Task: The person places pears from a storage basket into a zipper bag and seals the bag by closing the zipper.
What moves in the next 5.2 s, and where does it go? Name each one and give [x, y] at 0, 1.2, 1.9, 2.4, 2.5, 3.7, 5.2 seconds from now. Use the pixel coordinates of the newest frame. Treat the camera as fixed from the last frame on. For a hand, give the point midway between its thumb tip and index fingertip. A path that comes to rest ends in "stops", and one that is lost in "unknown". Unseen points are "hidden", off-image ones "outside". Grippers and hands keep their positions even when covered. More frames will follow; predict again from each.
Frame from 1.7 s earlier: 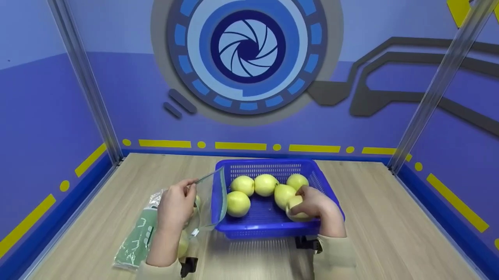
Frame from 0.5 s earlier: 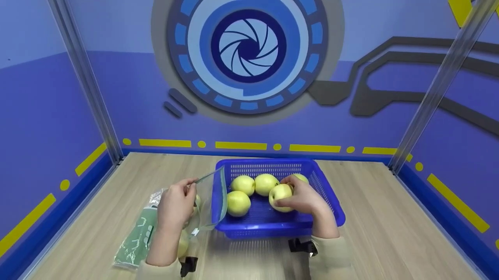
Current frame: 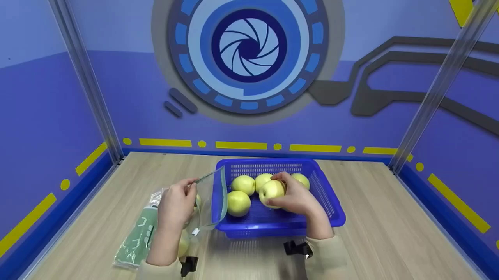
pale yellow pear: [272, 194] [246, 193] [228, 198] [218, 203] [215, 205] [209, 204] [197, 218]
right hand: [271, 193] [245, 194] [228, 199] [217, 205] [215, 207] [209, 206] [208, 213]

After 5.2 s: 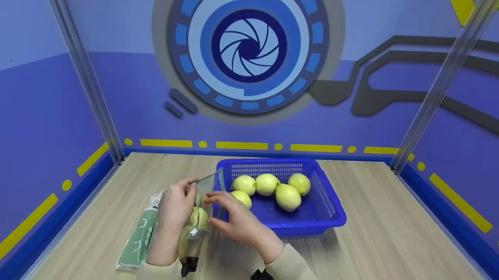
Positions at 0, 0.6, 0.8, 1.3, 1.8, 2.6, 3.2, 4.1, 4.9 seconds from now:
yellow-green pear: [240, 201] [240, 201] [240, 201] [240, 201] [240, 201] [240, 201] [240, 201] [235, 202] [235, 212]
right hand: [209, 213] [213, 210] [214, 209] [218, 205] [224, 200] [231, 195] [232, 196] [233, 202] [238, 214]

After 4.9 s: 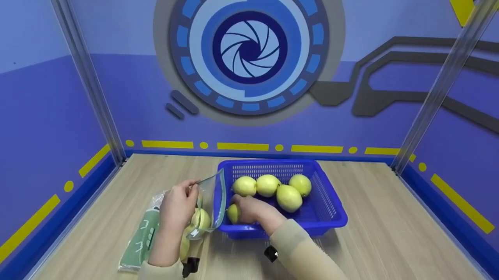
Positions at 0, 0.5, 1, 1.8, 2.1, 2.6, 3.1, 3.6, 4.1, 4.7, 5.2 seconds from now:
yellow-green pear: [236, 213] [237, 212] [236, 208] [236, 197] [237, 192] [240, 185] [242, 179] [233, 183] [219, 191] [208, 198] [201, 205]
right hand: [239, 215] [238, 214] [237, 213] [236, 202] [236, 196] [238, 188] [240, 181] [229, 183] [216, 191] [205, 198] [204, 200]

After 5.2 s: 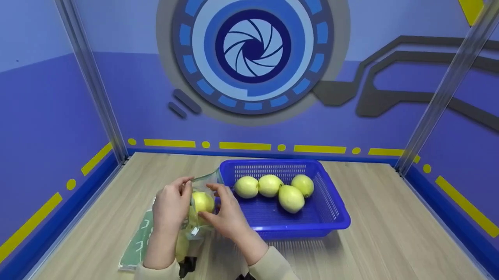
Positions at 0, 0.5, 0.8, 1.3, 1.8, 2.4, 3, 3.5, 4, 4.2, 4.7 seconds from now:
clear zipper bag with green dinosaur print: [187, 219] [188, 220] [187, 220] [188, 219] [187, 220] [184, 207] [172, 184] [161, 188] [186, 199] [173, 207] [175, 213]
yellow-green pear: [203, 205] [203, 209] [202, 209] [202, 209] [202, 209] [193, 222] [179, 220] hidden hidden hidden hidden
left hand: [195, 183] [196, 183] [195, 183] [195, 183] [194, 182] [170, 173] [143, 140] [131, 128] [197, 149] [215, 162] [215, 173]
right hand: [206, 200] [211, 196] [219, 194] [226, 203] [224, 207] [217, 186] [204, 139] [201, 143] [238, 177] [246, 187] [250, 197]

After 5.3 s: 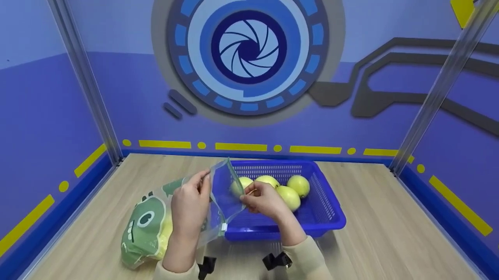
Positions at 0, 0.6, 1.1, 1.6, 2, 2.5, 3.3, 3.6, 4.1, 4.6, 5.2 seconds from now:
right hand: [245, 200] [247, 196] [255, 192] [264, 187] [268, 175] [270, 169] [278, 186] [279, 193] [279, 205] [281, 206] [280, 201]

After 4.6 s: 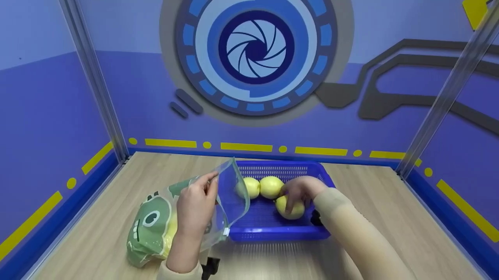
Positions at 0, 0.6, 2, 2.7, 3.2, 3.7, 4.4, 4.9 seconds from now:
oval yellow pear: [290, 206] [287, 201] [277, 187] [272, 180] [265, 178] [253, 180] [235, 189] [228, 195]
right hand: [286, 207] [285, 202] [276, 189] [270, 182] [263, 182] [251, 183] [234, 194] [229, 200]

